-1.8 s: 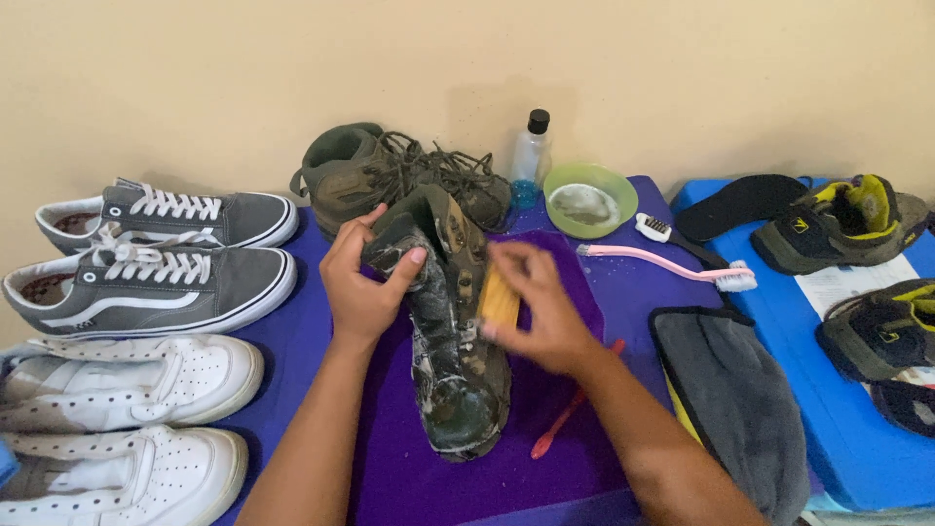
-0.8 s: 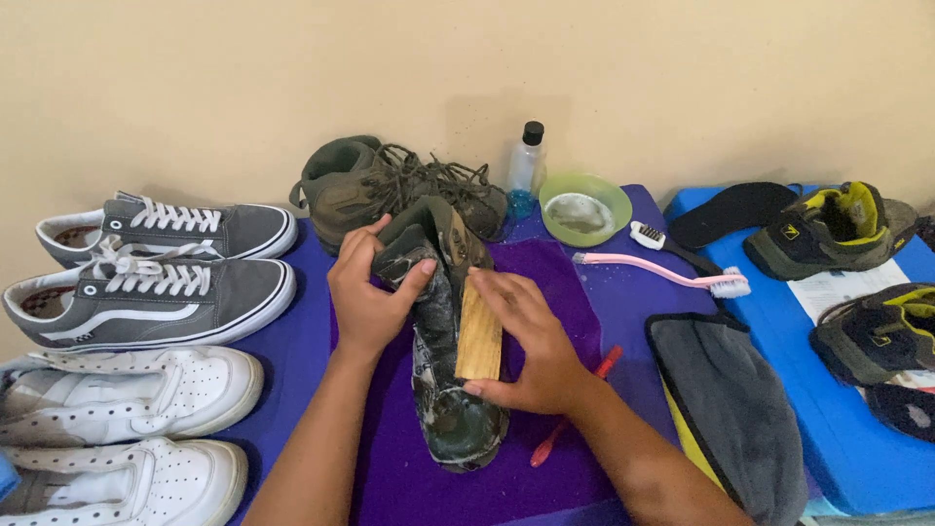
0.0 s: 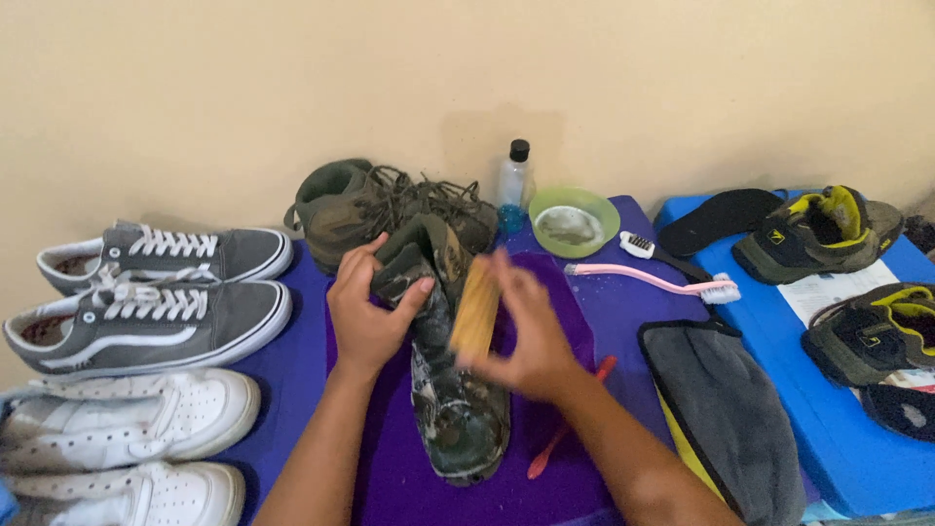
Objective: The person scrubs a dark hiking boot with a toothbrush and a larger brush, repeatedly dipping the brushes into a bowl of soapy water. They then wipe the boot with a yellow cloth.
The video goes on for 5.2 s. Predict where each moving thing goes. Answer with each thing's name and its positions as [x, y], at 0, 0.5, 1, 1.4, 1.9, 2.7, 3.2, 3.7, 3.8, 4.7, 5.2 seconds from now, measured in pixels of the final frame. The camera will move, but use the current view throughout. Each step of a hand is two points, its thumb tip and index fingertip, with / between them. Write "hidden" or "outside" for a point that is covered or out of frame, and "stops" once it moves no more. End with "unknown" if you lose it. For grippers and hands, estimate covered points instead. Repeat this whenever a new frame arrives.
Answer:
wooden scrub brush: [475, 310] [513, 273] [494, 288] [493, 286] [497, 284] [492, 288] [495, 291] [496, 284] [500, 272] [524, 269] [560, 216]
left hand: [431, 276]/[385, 288] [432, 273]/[385, 284] [436, 276]/[391, 279] [434, 275]/[389, 279] [432, 275]/[388, 280] [444, 276]/[402, 258] [471, 243]/[444, 244] [442, 238]/[430, 276] [441, 238]/[427, 280] [409, 244]/[407, 271] [405, 242]/[404, 269]
right hand: [457, 362]/[500, 249] [498, 296]/[537, 235] [480, 320]/[508, 249] [481, 317]/[512, 247] [483, 314]/[517, 245] [473, 321]/[506, 251] [467, 328]/[505, 253] [469, 316]/[510, 243] [476, 290]/[509, 242] [500, 289]/[532, 235] [549, 213]/[562, 206]

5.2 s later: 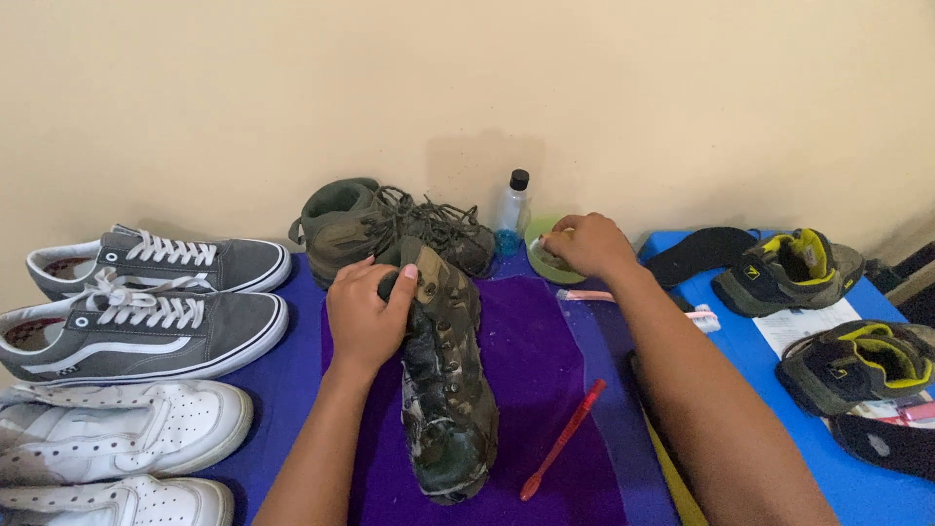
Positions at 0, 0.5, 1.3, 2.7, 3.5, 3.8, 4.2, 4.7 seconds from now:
wooden scrub brush: [552, 245] [548, 247] [573, 221] [474, 293] [479, 309] [477, 303] [486, 291] [491, 285]
left hand: [409, 262]/[404, 289] [411, 263]/[409, 290] [410, 262]/[406, 292] [435, 270]/[425, 292] [439, 270]/[426, 291] [445, 272]/[432, 292] [461, 277]/[446, 294] [459, 277]/[448, 292]
right hand: [543, 242]/[555, 236] [550, 234]/[549, 233] [573, 232]/[588, 208] [461, 310]/[463, 268] [468, 331]/[471, 273] [467, 322]/[478, 262] [473, 312]/[487, 251] [475, 309]/[503, 245]

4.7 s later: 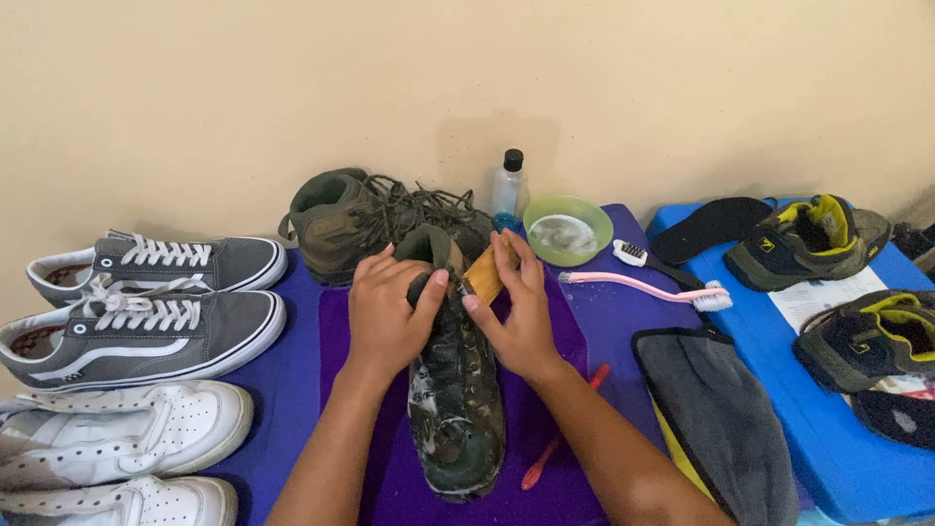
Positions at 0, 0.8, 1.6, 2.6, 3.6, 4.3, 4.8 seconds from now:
wooden scrub brush: [484, 273] [484, 272] [478, 283] [484, 256] [489, 296] [481, 294] [483, 291]
left hand: [447, 268]/[438, 283] [458, 281]/[456, 287] [460, 282]/[448, 287] [470, 285]/[459, 291] [450, 278]/[439, 286] [433, 277]/[412, 276] [423, 278]/[412, 281]
right hand: [467, 299]/[494, 231] [475, 302]/[494, 230] [470, 313]/[479, 240] [493, 270]/[487, 233] [484, 313]/[484, 258] [469, 315]/[487, 258] [473, 309]/[486, 258]

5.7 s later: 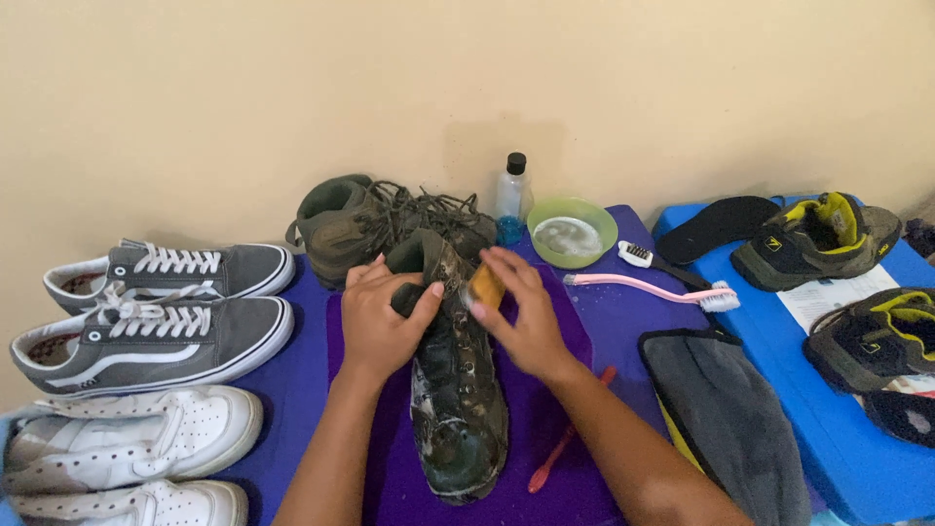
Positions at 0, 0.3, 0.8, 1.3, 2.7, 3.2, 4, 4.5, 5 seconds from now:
wooden scrub brush: [484, 286] [482, 290] [478, 282] [488, 277] [484, 275] [479, 294] [490, 298] [479, 319] [481, 295]
left hand: [440, 284]/[425, 291] [442, 284]/[430, 287] [443, 282]/[433, 285] [453, 286]/[437, 291] [446, 284]/[431, 290] [450, 284]/[433, 291] [439, 279]/[425, 303] [412, 278]/[403, 311] [414, 279]/[400, 315]
right hand: [472, 306]/[482, 252] [473, 318]/[481, 251] [471, 308]/[477, 247] [487, 300]/[486, 243] [465, 307]/[506, 234] [457, 338]/[500, 237] [478, 331]/[503, 249] [466, 363]/[485, 260] [467, 325]/[493, 245]

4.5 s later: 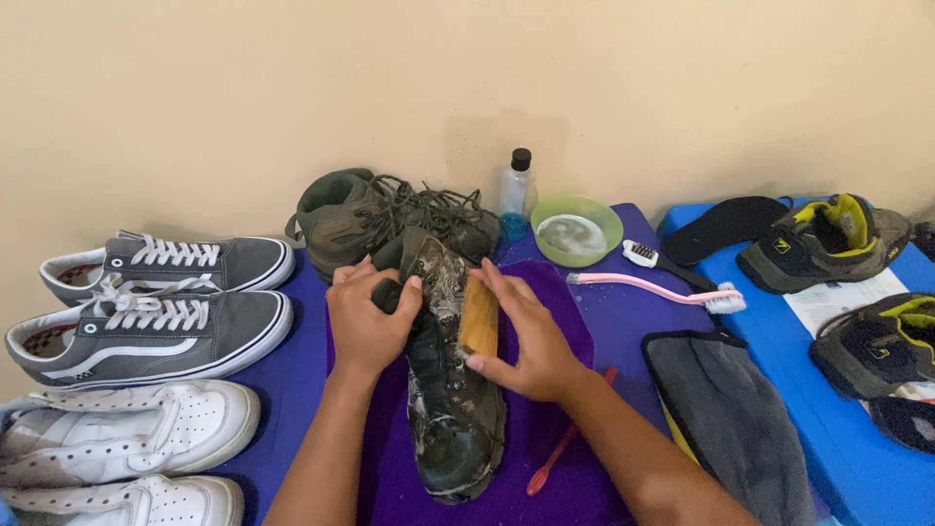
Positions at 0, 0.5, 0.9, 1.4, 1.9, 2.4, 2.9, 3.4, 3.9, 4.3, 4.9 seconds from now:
wooden scrub brush: [478, 317] [480, 292] [477, 321] [488, 300] [490, 304] [484, 323] [492, 308] [503, 341] [490, 328] [487, 344] [480, 329]
left hand: [409, 275]/[400, 309] [412, 276]/[397, 312] [409, 270]/[400, 304] [422, 273]/[407, 307] [428, 278]/[414, 309] [418, 277]/[410, 301] [427, 277]/[415, 305] [433, 278]/[425, 304] [433, 272]/[423, 297] [446, 279]/[435, 294] [441, 278]/[430, 296]
right hand: [464, 362]/[485, 257] [466, 323]/[493, 242] [470, 384]/[478, 264] [480, 350]/[506, 243] [480, 357]/[506, 246] [482, 392]/[495, 257] [481, 361]/[515, 248] [505, 403]/[504, 268] [483, 392]/[494, 257] [496, 410]/[490, 266] [474, 384]/[495, 260]

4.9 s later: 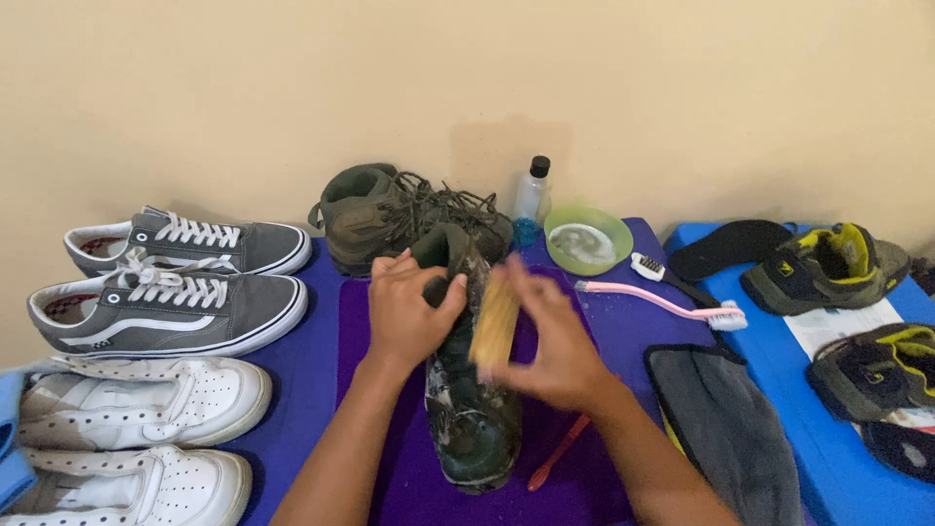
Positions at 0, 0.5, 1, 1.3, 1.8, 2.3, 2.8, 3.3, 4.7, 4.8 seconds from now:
unlaced dark hiking boot: [463, 359] [463, 358] [466, 354] [467, 352] [470, 351] [470, 351] [479, 350] [476, 351] [485, 345] [491, 347]
wooden scrub brush: [494, 324] [503, 352] [515, 352] [516, 342] [516, 357] [525, 371] [543, 325] [542, 317] [572, 292] [580, 291]
left hand: [458, 272]/[446, 289] [456, 266]/[443, 286] [456, 264]/[442, 287] [465, 268]/[448, 278] [475, 276]/[458, 283] [489, 276]/[469, 275] [484, 287]/[477, 250] [486, 274]/[488, 254] [490, 386]/[499, 376] [482, 378]/[496, 352]
right hand: [484, 377]/[512, 258] [492, 420]/[504, 281] [496, 384]/[512, 301] [492, 372]/[508, 305] [492, 397]/[501, 336] [502, 421]/[509, 354] [534, 343]/[537, 293] [540, 337]/[540, 287] [583, 299]/[584, 265] [610, 290]/[589, 264]

